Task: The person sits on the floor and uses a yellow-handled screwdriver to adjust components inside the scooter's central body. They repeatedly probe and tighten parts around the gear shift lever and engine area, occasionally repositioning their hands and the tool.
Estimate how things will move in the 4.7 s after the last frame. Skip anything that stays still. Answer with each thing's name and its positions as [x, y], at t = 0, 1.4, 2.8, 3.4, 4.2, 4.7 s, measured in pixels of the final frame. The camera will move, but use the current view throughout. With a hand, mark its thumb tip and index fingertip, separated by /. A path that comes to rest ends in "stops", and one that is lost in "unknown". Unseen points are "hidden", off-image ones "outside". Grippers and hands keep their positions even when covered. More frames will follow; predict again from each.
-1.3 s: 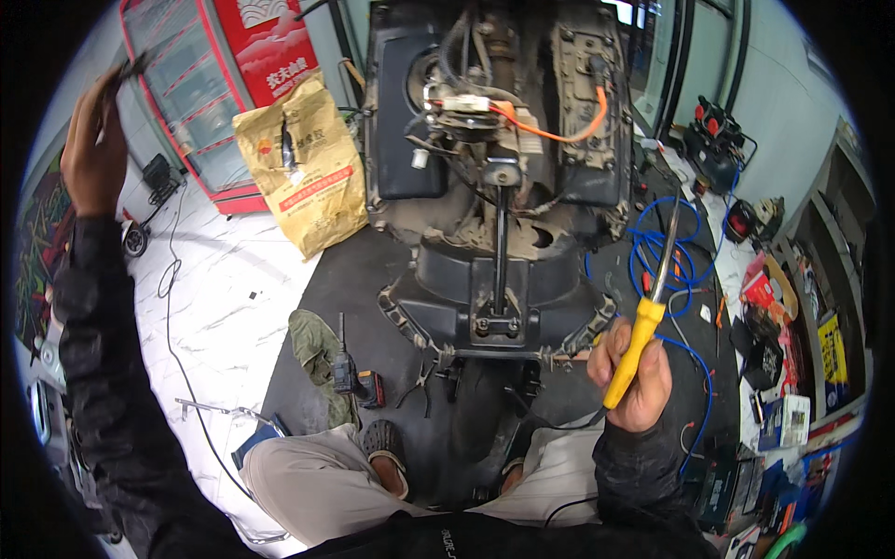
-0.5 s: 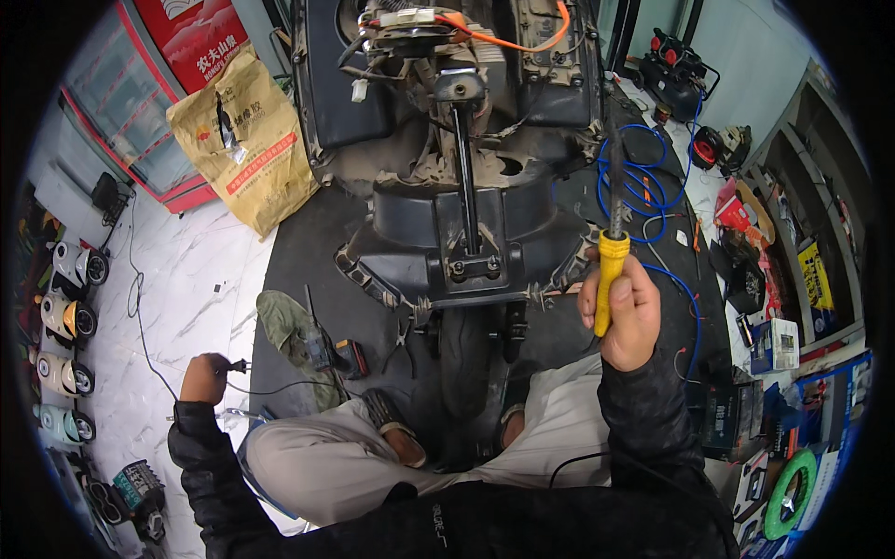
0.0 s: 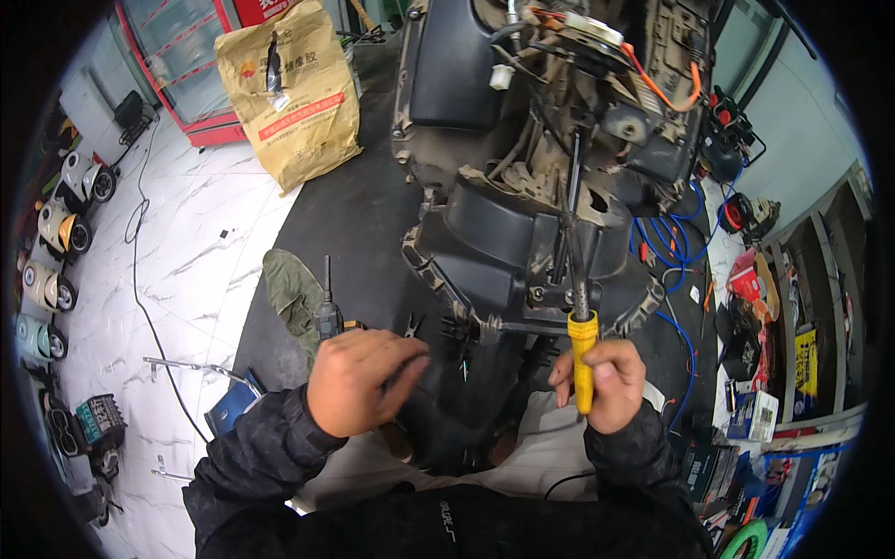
right hand: [602, 370]/[586, 355] [562, 344]/[594, 338] [556, 350]/[586, 345] [559, 348]/[588, 345] [561, 342]/[589, 341] [563, 344]/[594, 340]

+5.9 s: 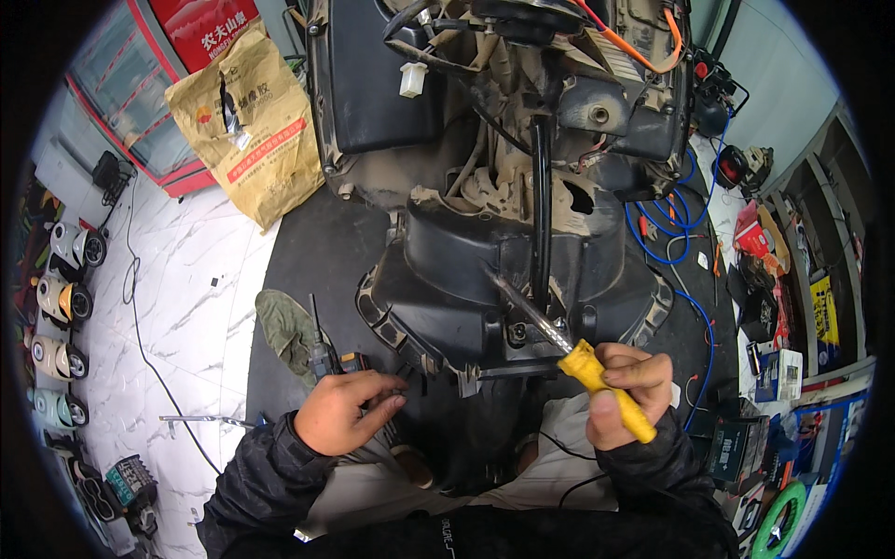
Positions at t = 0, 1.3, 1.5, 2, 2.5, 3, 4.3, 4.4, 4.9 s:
yellow-handled soldering iron: [582, 362] [658, 210] [657, 210] [676, 209] [657, 212] [664, 209] [707, 185] [724, 186] [662, 142]
left hand: [399, 404]/[401, 388] [385, 411]/[359, 409] [385, 413]/[373, 392] [374, 413]/[370, 389] [381, 410]/[387, 381] [380, 406]/[385, 375] [384, 405]/[381, 380] [386, 403]/[380, 379] [403, 399]/[398, 374]
right hand: [582, 400]/[615, 373] [694, 159]/[716, 229] [694, 159]/[711, 229] [722, 160]/[734, 226] [696, 156]/[722, 227] [712, 157]/[726, 225] [773, 162]/[750, 168] [808, 169]/[763, 170] [689, 36]/[679, 90]

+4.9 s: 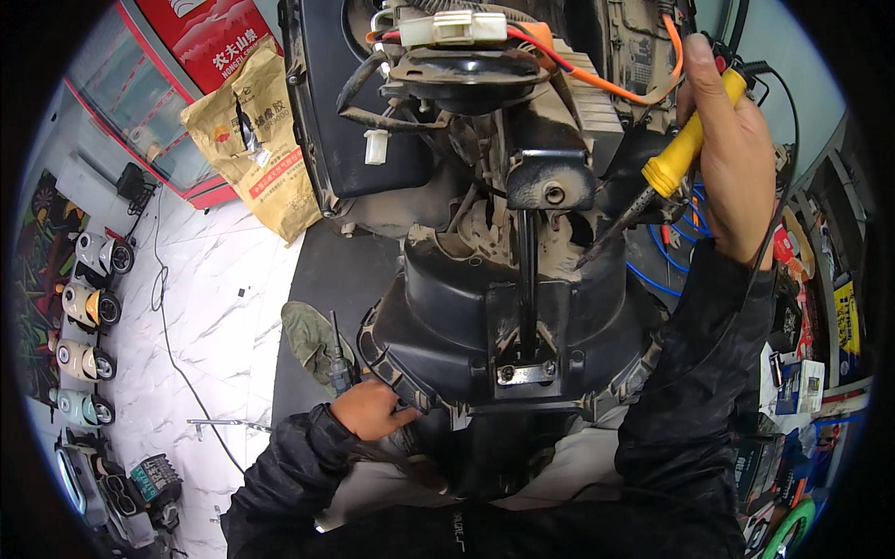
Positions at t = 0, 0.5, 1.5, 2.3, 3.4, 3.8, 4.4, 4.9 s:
yellow-handled soldering iron: [664, 173] [667, 165] [668, 170] [647, 167] [644, 170] [641, 168] [636, 169] [632, 171]
left hand: [414, 416]/[411, 391] [414, 428]/[401, 413] [414, 434]/[419, 404] [414, 435]/[407, 411] [414, 436]/[414, 409] [417, 435]/[411, 413] [419, 436]/[408, 417] [419, 436]/[405, 419]
right hand: [692, 47]/[685, 110] [691, 47]/[683, 101] [666, 53]/[681, 115] [639, 62]/[648, 107] [651, 88]/[657, 118] [651, 87]/[652, 120] [647, 85]/[644, 114] [642, 86]/[642, 120]

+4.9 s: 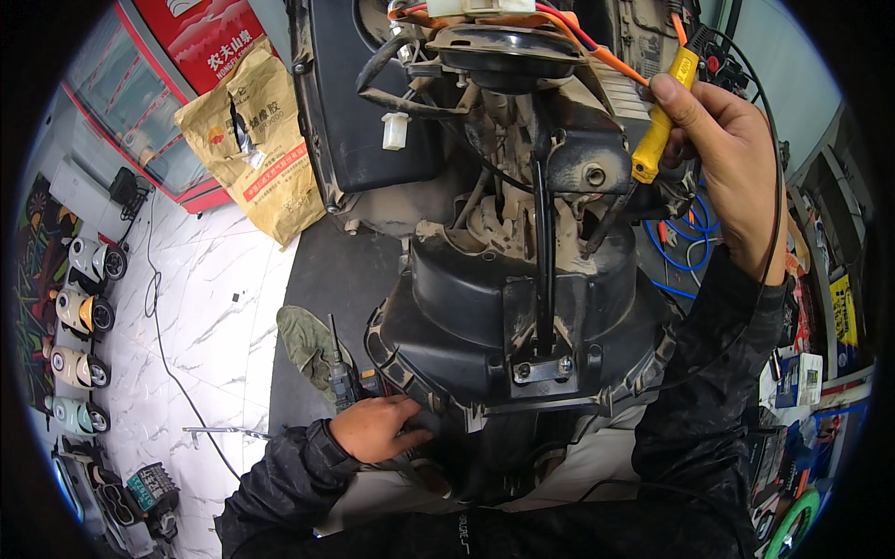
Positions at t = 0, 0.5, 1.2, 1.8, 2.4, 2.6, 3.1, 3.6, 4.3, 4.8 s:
yellow-handled soldering iron: [645, 164] [642, 165] [641, 164] [672, 150] [713, 172] [716, 182] [695, 176] [694, 171] [694, 173] [682, 163]
left hand: [426, 440]/[410, 423] [427, 440]/[406, 425] [425, 438]/[403, 425] [421, 433]/[420, 403] [416, 415]/[407, 394] [391, 373]/[384, 365] [333, 359]/[347, 300] [321, 357]/[370, 307] [341, 345]/[381, 309] [344, 340]/[386, 305]
right hand: [656, 80]/[652, 115] [652, 83]/[651, 122] [659, 82]/[656, 120] [707, 74]/[690, 106] [778, 140]/[744, 115] [777, 139]/[742, 115] [748, 116]/[713, 89] [739, 107]/[709, 81] [737, 110]/[717, 87] [714, 100]/[698, 74]

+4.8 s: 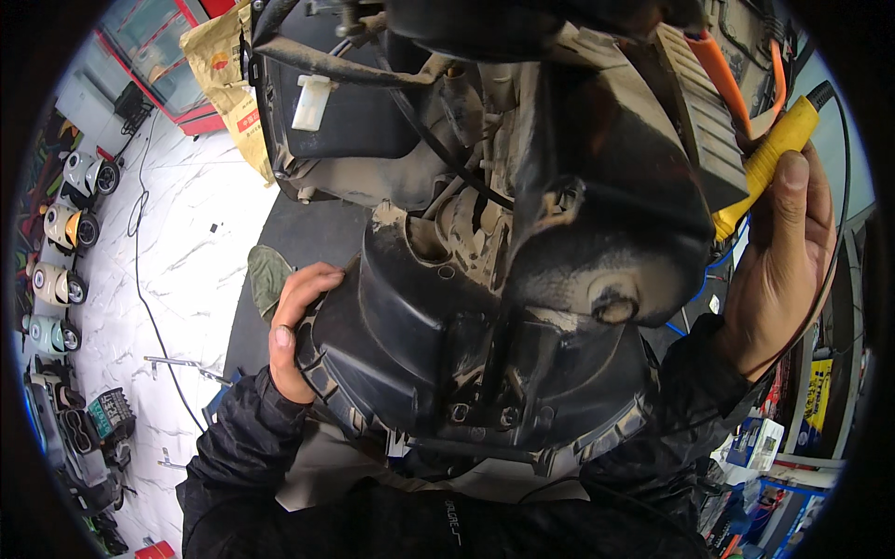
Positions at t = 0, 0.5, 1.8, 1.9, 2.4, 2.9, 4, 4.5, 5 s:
yellow-handled soldering iron: [724, 219] [705, 197] [693, 192] [693, 192] [692, 193] [691, 195] [720, 178] [717, 186] [708, 185]
left hand: [278, 323]/[336, 284] [285, 322]/[337, 286] [295, 313]/[336, 286] [295, 313]/[336, 286] unknown
right hand: [793, 165]/[774, 120] [761, 127]/[754, 106] [735, 112]/[739, 105] [736, 112]/[739, 105] [734, 114]/[737, 106] [729, 117]/[734, 111] [789, 129]/[780, 122] [776, 127]/[771, 123] [760, 126]/[761, 123]

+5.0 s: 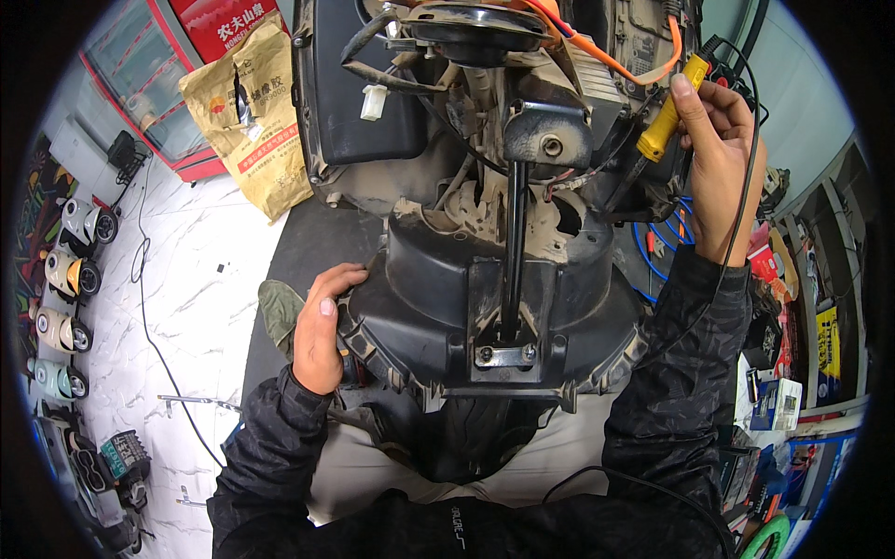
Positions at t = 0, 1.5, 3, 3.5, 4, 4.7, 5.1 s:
yellow-handled soldering iron: [652, 144] [642, 144] [638, 145] [637, 148] [636, 148] [695, 93] hidden
right hand: [676, 84]/[686, 85] [664, 89]/[670, 87] [662, 92]/[665, 88] [661, 91]/[663, 88] [656, 92]/[663, 91] [681, 104]/[680, 99] [703, 135]/[710, 105]

